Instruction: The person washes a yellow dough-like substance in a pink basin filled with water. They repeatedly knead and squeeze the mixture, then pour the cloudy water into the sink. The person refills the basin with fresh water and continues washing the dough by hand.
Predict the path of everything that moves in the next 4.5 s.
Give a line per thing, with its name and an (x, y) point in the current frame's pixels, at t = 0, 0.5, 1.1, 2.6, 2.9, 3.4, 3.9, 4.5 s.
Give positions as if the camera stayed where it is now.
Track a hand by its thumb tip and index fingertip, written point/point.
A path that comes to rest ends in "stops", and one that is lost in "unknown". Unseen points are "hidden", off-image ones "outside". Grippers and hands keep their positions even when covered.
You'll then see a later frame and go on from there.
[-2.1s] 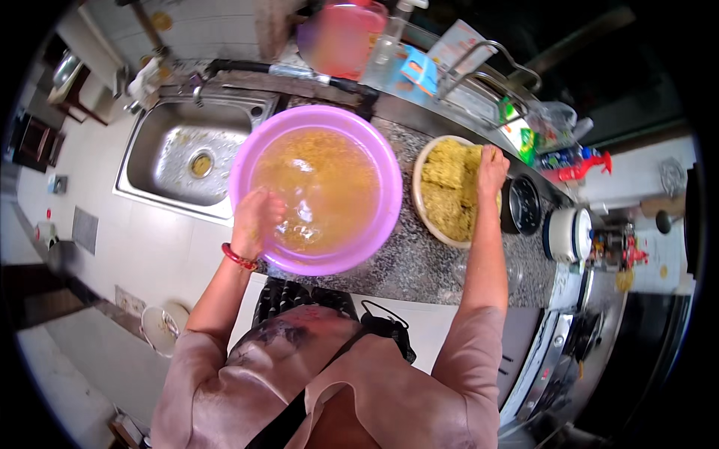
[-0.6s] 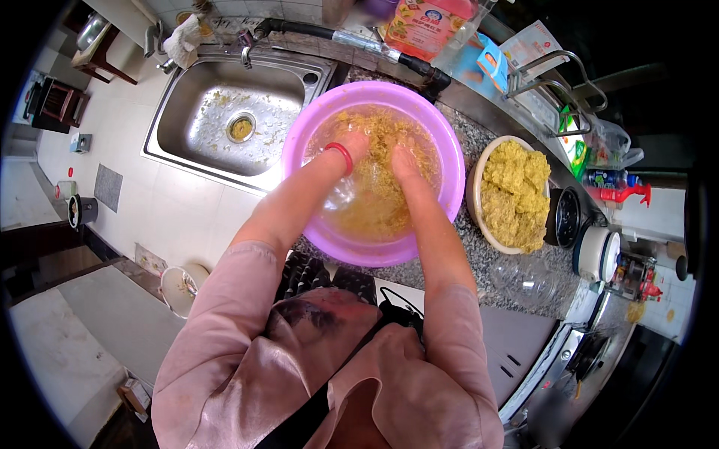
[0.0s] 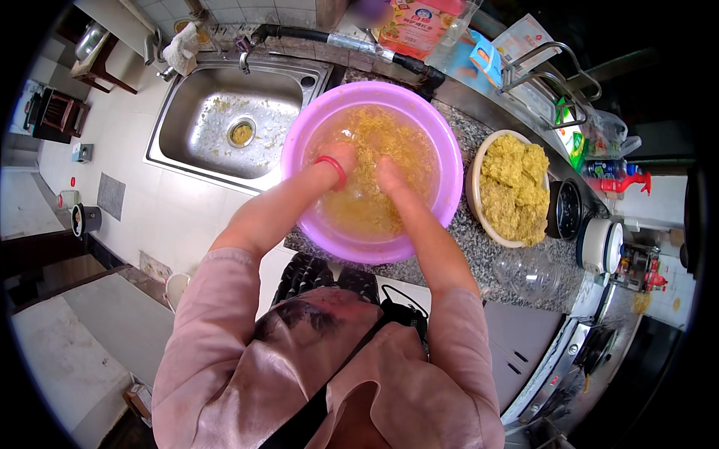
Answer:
small clump of yellow shreds: hidden hidden hidden (390, 183) (406, 179) (402, 163) (475, 168) (534, 175)
left hand: (344, 161)/(343, 161) (347, 184)/(342, 182) (363, 208)/(353, 205) (332, 158)/(335, 152) (336, 170)/(339, 161) (333, 170)/(338, 164) (328, 165)/(331, 161) (328, 166)/(330, 170)
right hand: (376, 166)/(378, 166) (377, 184)/(377, 184) (366, 201)/(373, 205) (400, 156)/(391, 153) (419, 143)/(409, 152) (411, 142)/(403, 151) (396, 154)/(387, 165) (526, 180)/(538, 164)

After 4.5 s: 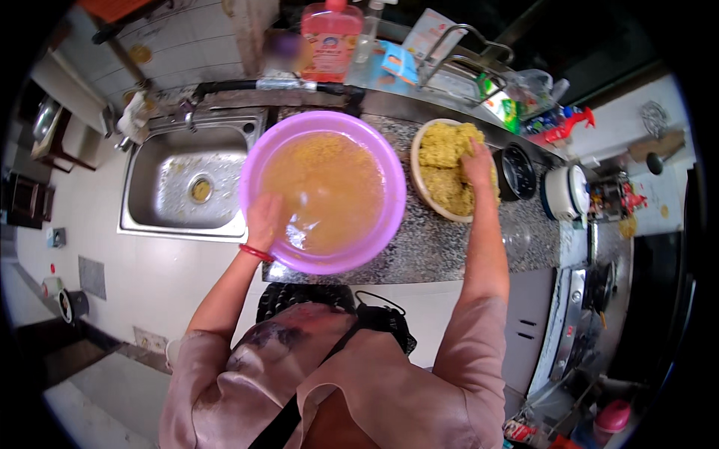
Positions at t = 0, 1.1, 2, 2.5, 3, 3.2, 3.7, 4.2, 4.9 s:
small clump of yellow shreds: hidden hidden hidden hidden hidden (318, 220) (324, 201) (367, 176) hidden
left hand: (280, 198)/(283, 201) (303, 181)/(303, 180) (302, 211)/(302, 211) (309, 227)/(307, 228) (317, 232)/(319, 230) (319, 234)/(323, 229) (285, 185)/(293, 173) (316, 171)/(318, 162) (308, 192)/(306, 192)
right hand: (465, 156)/(472, 138) (346, 176)/(345, 177) (338, 220)/(338, 220) (314, 229)/(313, 232) (313, 208)/(302, 214) (318, 202)/(308, 209) (335, 193)/(330, 189) (366, 177)/(362, 171) (327, 191)/(330, 193)

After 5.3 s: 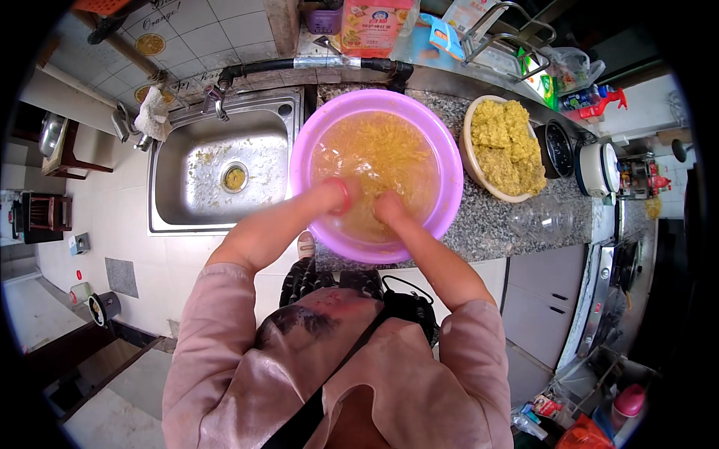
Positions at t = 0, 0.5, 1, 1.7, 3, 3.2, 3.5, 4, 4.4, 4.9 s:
small clump of yellow shreds: hidden hidden (385, 186) (403, 190) (511, 111) (510, 108) hidden hidden hidden hidden
left hand: (345, 204)/(344, 200) (368, 216)/(370, 216) (339, 181)/(342, 168) (344, 186)/(346, 181) (333, 185)/(335, 179) (333, 183)/(335, 179) (339, 178)/(341, 172) (361, 168)/(359, 159) (349, 185)/(350, 184) (369, 206)/(362, 207)
right hand: (375, 203)/(377, 203) (368, 202)/(361, 206) (390, 174)/(386, 170) (405, 164)/(404, 172) (502, 125)/(509, 109) (499, 120)/(504, 110) (423, 148)/(420, 142) (395, 166)/(393, 161) (379, 191)/(377, 187) (381, 207)/(376, 204)

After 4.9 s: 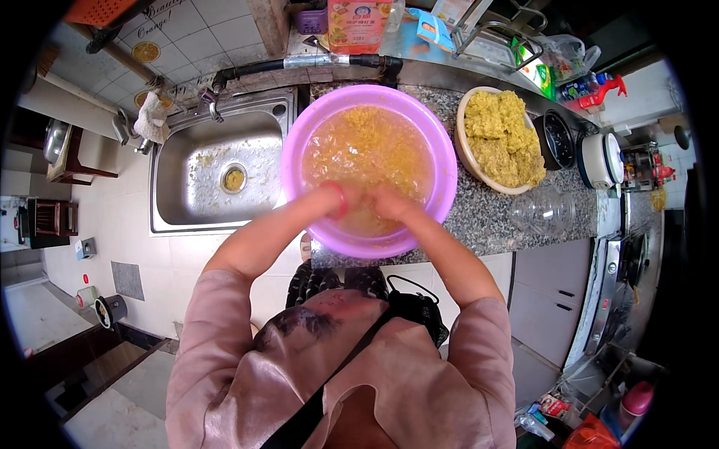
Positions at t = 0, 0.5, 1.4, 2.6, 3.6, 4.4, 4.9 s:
pink plastic basin: (368, 172) (368, 172) (368, 172) (369, 168) (282, 184) (274, 177) (269, 174)
left hand: (363, 203)/(356, 204) (346, 149)/(372, 168) (360, 171)/(360, 142) (286, 158)/(293, 165) (217, 195)/(229, 194) (226, 198)/(237, 199) (237, 202)/(245, 199)
right hand: (375, 203)/(370, 200) (366, 179)/(362, 170) (442, 140)/(442, 138) (440, 162)/(447, 152) (354, 142)/(362, 133) (320, 121)/(328, 106) (297, 102)/(296, 85)

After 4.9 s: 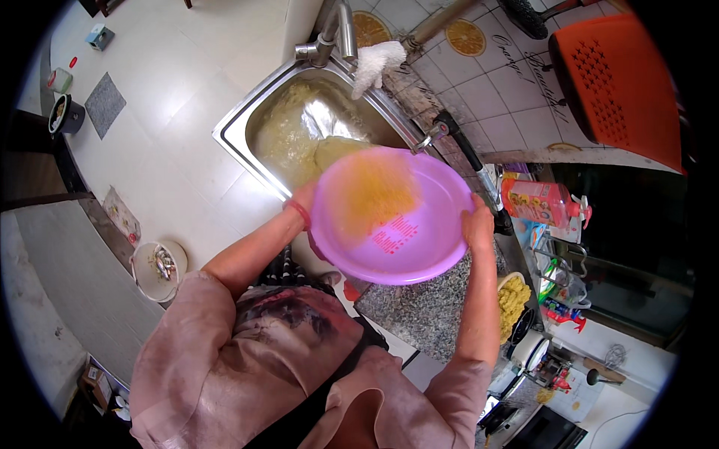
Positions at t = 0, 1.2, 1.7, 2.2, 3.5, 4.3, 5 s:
pink plastic basin: (391, 217) (389, 216) (347, 191) (358, 198) (339, 172) (329, 157) (332, 164)
left hand: (327, 192)/(330, 193) (322, 199)/(333, 195) (287, 175)/(298, 162) (299, 177)/(309, 165) (282, 166)/(288, 153) (269, 163)/(272, 147) (273, 166)/(276, 152)
right hand: (469, 212)/(474, 196) (470, 204)/(472, 193) (426, 146)/(418, 150) (435, 148)/(437, 155) (366, 125)/(356, 127) (323, 107)/(317, 107) (351, 122)/(343, 108)

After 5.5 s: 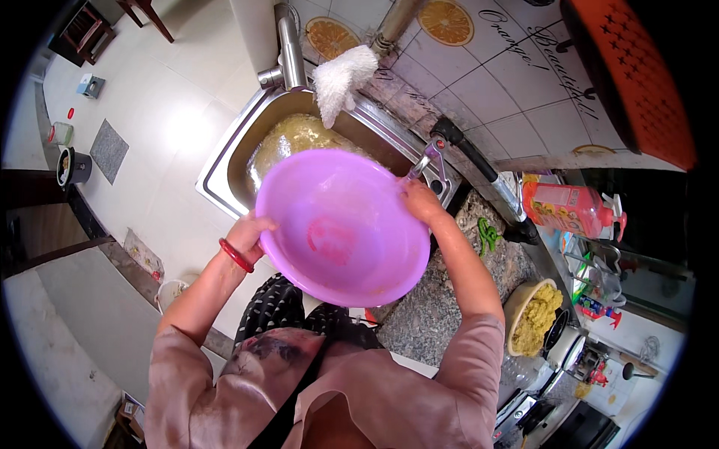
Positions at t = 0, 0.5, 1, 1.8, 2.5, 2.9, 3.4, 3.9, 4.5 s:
pink plastic basin: (343, 227) (368, 232) (403, 242) (455, 256) (438, 267) (404, 241) (384, 234) (392, 252) (404, 235)
left hand: (275, 224)/(281, 206) (291, 208)/(302, 201) (339, 195)/(350, 201) (409, 196)/(415, 202) (397, 202)/(396, 198) (313, 188)/(310, 214) (303, 231)/(318, 225) (333, 202)/(354, 202) (328, 233)/(346, 228)
right hand: (403, 193)/(401, 182) (433, 205)/(430, 195) (489, 230)/(484, 230) (533, 271)/(531, 274) (508, 303)/(501, 301) (457, 287)/(453, 281) (403, 297)/(386, 295) (493, 266)/(483, 268) (423, 277)/(422, 280)

